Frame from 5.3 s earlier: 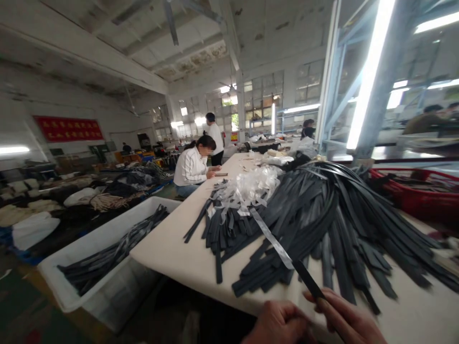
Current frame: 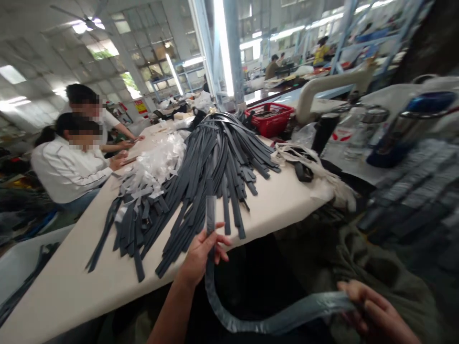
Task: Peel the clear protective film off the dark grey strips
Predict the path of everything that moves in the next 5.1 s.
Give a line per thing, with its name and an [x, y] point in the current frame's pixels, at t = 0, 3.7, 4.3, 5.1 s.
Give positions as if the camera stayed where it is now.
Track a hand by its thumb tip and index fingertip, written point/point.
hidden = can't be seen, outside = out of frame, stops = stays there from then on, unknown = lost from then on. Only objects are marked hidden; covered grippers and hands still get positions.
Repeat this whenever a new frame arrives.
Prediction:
left hand: [217, 232]/[222, 224] [250, 281]/[254, 274] [146, 264]/[151, 250] [61, 251]/[59, 256]

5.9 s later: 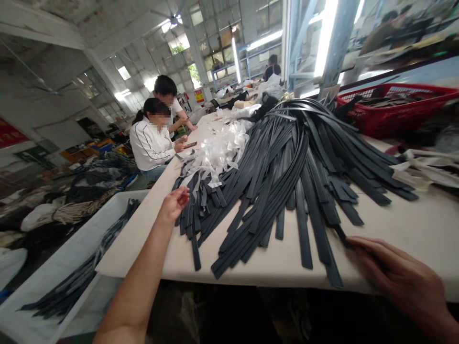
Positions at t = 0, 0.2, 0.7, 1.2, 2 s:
clear plastic film sleeve: hidden [204, 196] [236, 241] [243, 225] [248, 220]
left hand: [186, 189]/[187, 192] [207, 214]/[208, 217] [287, 278]/[292, 280] [292, 284]/[295, 285] [280, 273]/[277, 273]
right hand: [358, 252]/[348, 239] [360, 249]/[347, 240] [278, 252]/[266, 238] [275, 251]/[261, 239] [321, 235]/[327, 242]

